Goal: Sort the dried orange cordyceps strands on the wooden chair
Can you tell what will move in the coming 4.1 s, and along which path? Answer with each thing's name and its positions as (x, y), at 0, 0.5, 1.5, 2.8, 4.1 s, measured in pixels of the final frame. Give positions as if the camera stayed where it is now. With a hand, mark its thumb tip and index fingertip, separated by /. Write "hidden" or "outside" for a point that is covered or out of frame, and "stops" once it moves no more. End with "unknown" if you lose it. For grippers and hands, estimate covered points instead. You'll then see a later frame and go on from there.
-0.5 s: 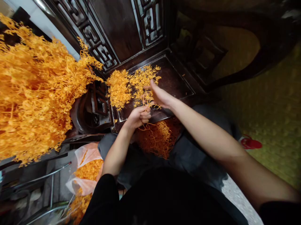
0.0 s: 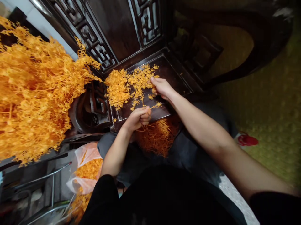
small orange cordyceps sprig: (154, 91) (149, 94) (152, 96) (143, 104) hidden
left hand: (151, 108)/(148, 115) (158, 125)/(154, 123) (129, 96)/(129, 98) (141, 103)/(141, 103) unknown
right hand: (152, 75)/(151, 83) (148, 90)/(149, 88) (150, 90)/(148, 88) (142, 105)/(144, 106) (140, 123)/(139, 105)

